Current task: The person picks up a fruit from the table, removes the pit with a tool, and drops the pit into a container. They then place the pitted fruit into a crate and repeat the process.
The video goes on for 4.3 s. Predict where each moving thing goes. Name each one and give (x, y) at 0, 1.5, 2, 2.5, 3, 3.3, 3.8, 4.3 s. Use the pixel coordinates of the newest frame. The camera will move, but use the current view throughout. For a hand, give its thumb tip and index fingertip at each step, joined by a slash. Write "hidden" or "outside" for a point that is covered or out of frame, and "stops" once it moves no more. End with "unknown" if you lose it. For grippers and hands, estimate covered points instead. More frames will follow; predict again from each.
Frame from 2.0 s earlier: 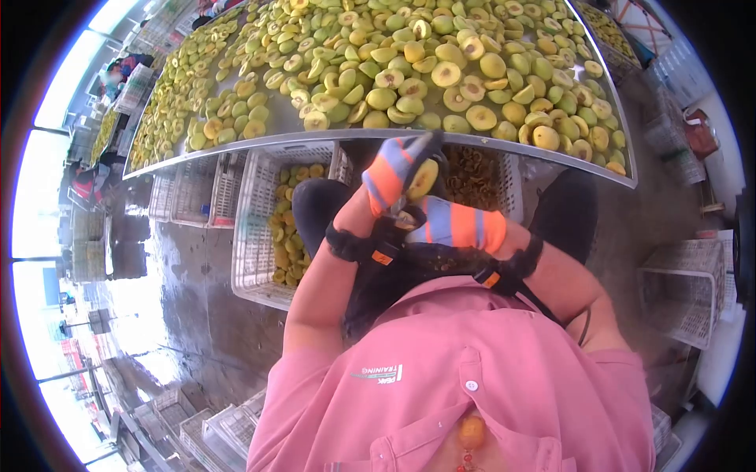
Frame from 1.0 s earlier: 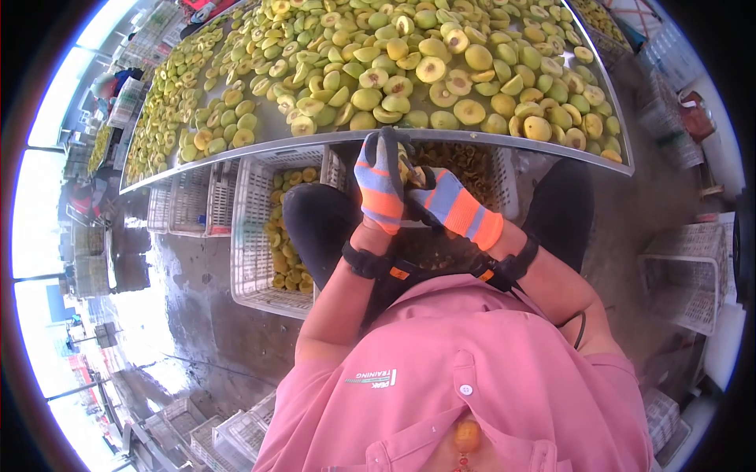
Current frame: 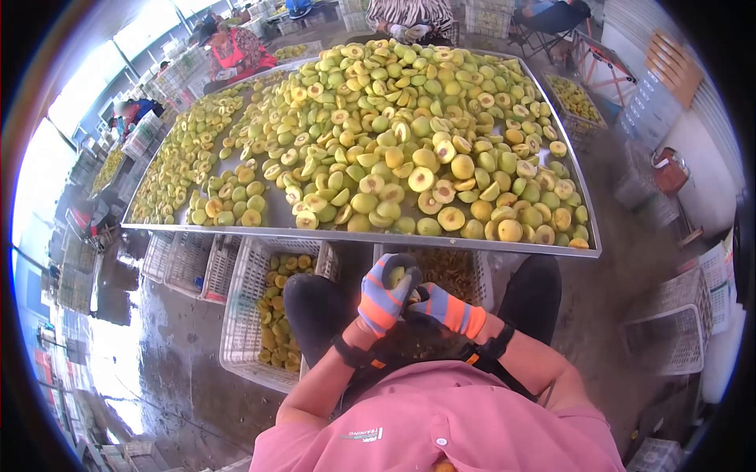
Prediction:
small pitting knife: (416, 295) (436, 275) (450, 280) (402, 256) (396, 262) (395, 276) (398, 269) (398, 278)
yellow-green peach half: (314, 202) (314, 202) (294, 192) (358, 232) (383, 258) (386, 263) (381, 262) (390, 263)
left hand: (412, 269)/(413, 261) (309, 248)/(304, 246) (323, 200)/(306, 194) (354, 225)/(359, 221) (369, 238)/(389, 240) (373, 244)/(387, 251) (363, 238)/(384, 243) (376, 247)/(386, 250)
right hand: (405, 308)/(402, 309) (427, 285)/(429, 291) (437, 253)/(430, 256) (397, 270)/(395, 264) (390, 281)/(393, 274) (386, 291)/(388, 292) (388, 288)/(391, 285) (389, 293)/(393, 294)

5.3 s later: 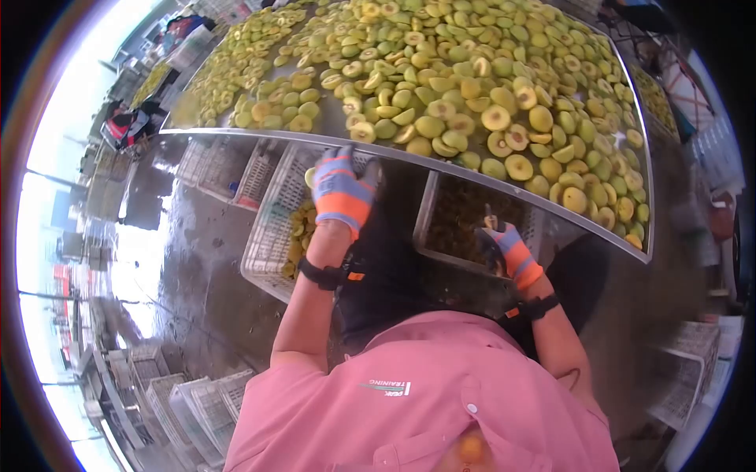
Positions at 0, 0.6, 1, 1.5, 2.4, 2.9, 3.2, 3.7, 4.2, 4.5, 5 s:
small pitting knife: (490, 221) (491, 236) (503, 242) (498, 226) (463, 238) (476, 212) (474, 187) (450, 191) (455, 224) (462, 246) (474, 241)
yellow-green peach half: hidden hidden (454, 127) (355, 194) (348, 225) (379, 193) (415, 175) (426, 192) (431, 194) (445, 221) (466, 207)
left hand: (375, 167)/(357, 149) (467, 156)/(466, 130) (464, 127)/(457, 126) (347, 175)/(358, 173) (324, 205)/(346, 200) (356, 181)/(376, 164) (401, 161)/(424, 148) (430, 189)/(421, 163) (439, 191)/(443, 180) (457, 218)/(467, 205) (478, 206)/(475, 195)
right hand: (481, 231)/(483, 235) (483, 243)/(482, 244) (490, 241)/(490, 244) (491, 241)/(486, 243) (459, 250)/(460, 240) (472, 225)/(468, 215) (475, 212)/(468, 192) (444, 216)/(441, 196) (439, 238)/(436, 223) (446, 266)/(440, 255) (465, 258)/(456, 256)

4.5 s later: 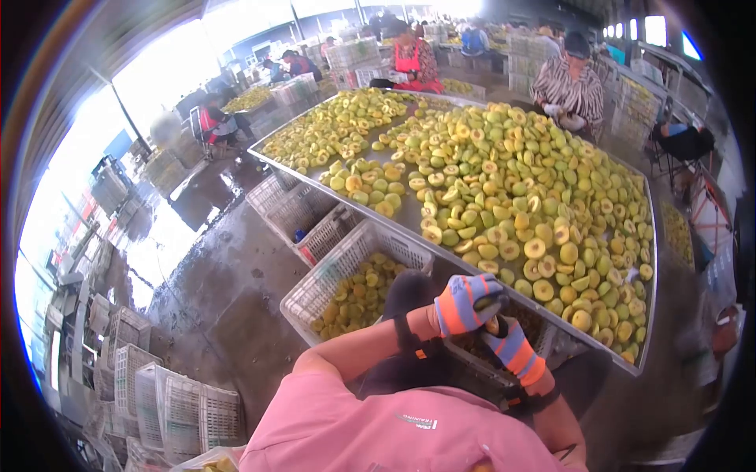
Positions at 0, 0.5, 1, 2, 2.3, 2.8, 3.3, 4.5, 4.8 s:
small pitting knife: (493, 323) (499, 328) (513, 333) (521, 270) (530, 278) (530, 280) (531, 284) (494, 292) (496, 307)
yellow-green peach half: (543, 290) (543, 290) (543, 290) (526, 263) (533, 265) (529, 272) (516, 290) (483, 301) (485, 290)
left hand: (495, 302)/(503, 294) (509, 300)/(508, 294) (507, 290)/(499, 282) (452, 265)/(449, 250) (476, 282)/(476, 272) (497, 282)/(499, 270) (499, 289)/(510, 271) (469, 274)/(484, 280) (472, 268)/(486, 270)
right hand: (478, 335)/(475, 327) (490, 338)/(483, 337) (511, 345)/(509, 344) (514, 278)/(529, 269) (521, 286)/(533, 271) (535, 281)/(532, 272) (514, 302)/(514, 288) (492, 301)/(497, 289) (489, 316)/(485, 320)

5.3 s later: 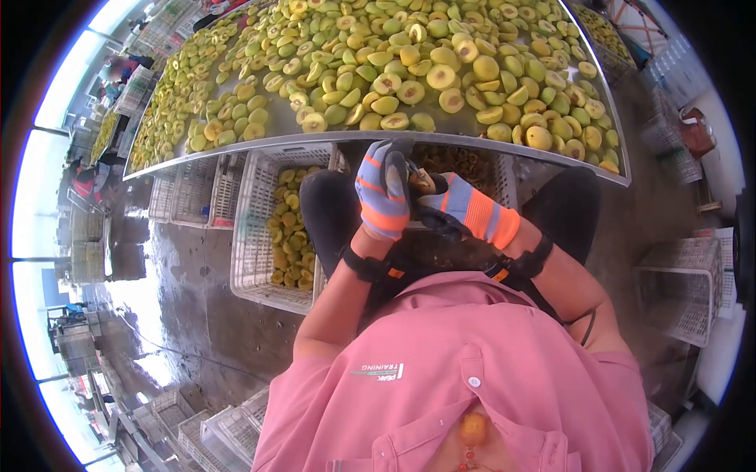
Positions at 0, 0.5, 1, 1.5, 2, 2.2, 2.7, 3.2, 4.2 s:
small pitting knife: (422, 181) (421, 185) (443, 190) (436, 194) (446, 200) (450, 198) (469, 179) (475, 175) (475, 159)
yellow-green peach half: (409, 172) (407, 183) (425, 176) (428, 184) hidden hidden hidden hidden hidden
left hand: (398, 159)/(403, 143) (404, 151)/(416, 160) (426, 171)/(434, 157) (427, 160)/(424, 163) (445, 180)/(451, 173) (449, 170)/(457, 163) (482, 144)/(487, 143) (342, 143)/(323, 140) (404, 114)/(391, 90)
right hand: (414, 204)/(411, 206) (421, 206)/(417, 200) (439, 206)/(441, 218) (436, 217)/(435, 209) (451, 220)/(435, 220) (452, 222)/(443, 227) (478, 199)/(473, 206) (473, 186)/(483, 181) (467, 169)/(467, 172)

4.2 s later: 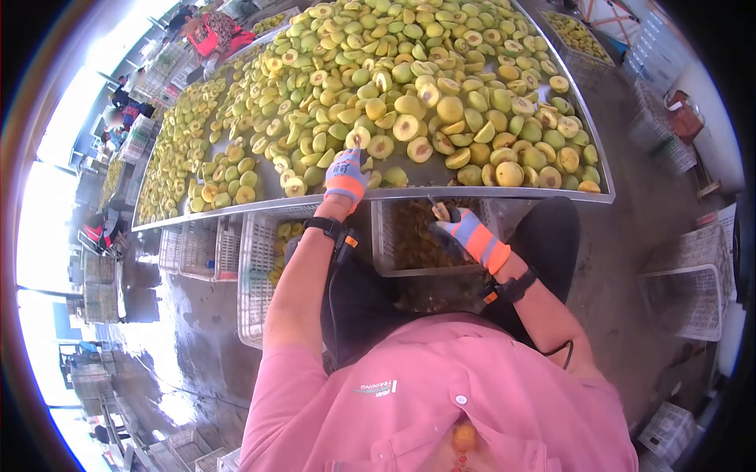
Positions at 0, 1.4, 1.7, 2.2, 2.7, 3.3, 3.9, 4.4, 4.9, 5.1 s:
small pitting knife: (439, 211) (400, 217) (402, 238) (403, 258) (436, 230) (436, 221) (437, 209) (402, 175) (414, 203) (414, 206)
yellow-green peach half: (360, 169) (379, 219) (392, 229) (394, 242) hidden hidden hidden hidden hidden hidden
yellow-green peach half: (358, 139) (358, 139) (358, 139) (358, 139) (358, 139) (355, 145) (368, 161) (383, 196) (380, 198) (390, 208)
left hand: (372, 172)/(358, 150) (358, 196)/(377, 192) (395, 212)/(398, 203) (398, 228)/(411, 228) (299, 197)/(278, 186) (364, 151)/(351, 139) (377, 164)/(360, 143) (372, 176)/(378, 172) (381, 191)/(372, 170) (379, 188)/(391, 185)
right hand: (432, 222)/(433, 225) (394, 237)/(403, 222) (397, 262)/(395, 265) (414, 273)/(408, 286) (434, 243)/(443, 240) (430, 233)/(429, 230) (429, 225)/(426, 218) (394, 191)/(400, 180) (410, 222)/(409, 209) (413, 224)/(415, 214)

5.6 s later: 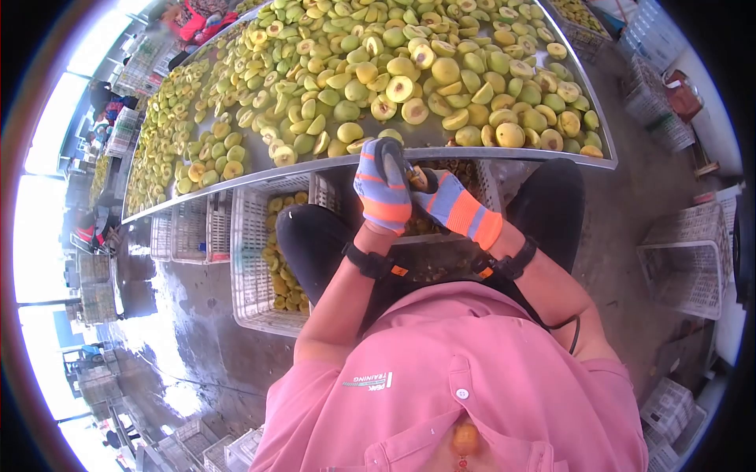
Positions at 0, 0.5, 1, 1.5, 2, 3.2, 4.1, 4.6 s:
small pitting knife: (417, 178) (430, 202) (424, 220) (437, 203) (439, 191) (443, 131) (424, 162) (410, 175)
yellow-green peach half: (400, 169) (410, 184) (413, 199) (424, 189) hidden hidden hidden hidden
large yellow peach half: (399, 88) (399, 88) (399, 88) (399, 88) (399, 88) (412, 149) (400, 155) (390, 147)
left hand: (389, 152)/(396, 144) (430, 183)/(427, 172) (412, 190)/(423, 186) (432, 173)/(433, 178) (343, 126)/(325, 112) (395, 130)/(410, 133) (392, 145)/(392, 129) (386, 156)/(383, 131)
right hand: (407, 194)/(403, 187) (427, 223)/(425, 223) (418, 240)/(412, 233) (442, 226)/(434, 233) (435, 207)/(437, 202) (435, 151)/(431, 148) (417, 185)/(421, 176) (391, 192)/(384, 182)

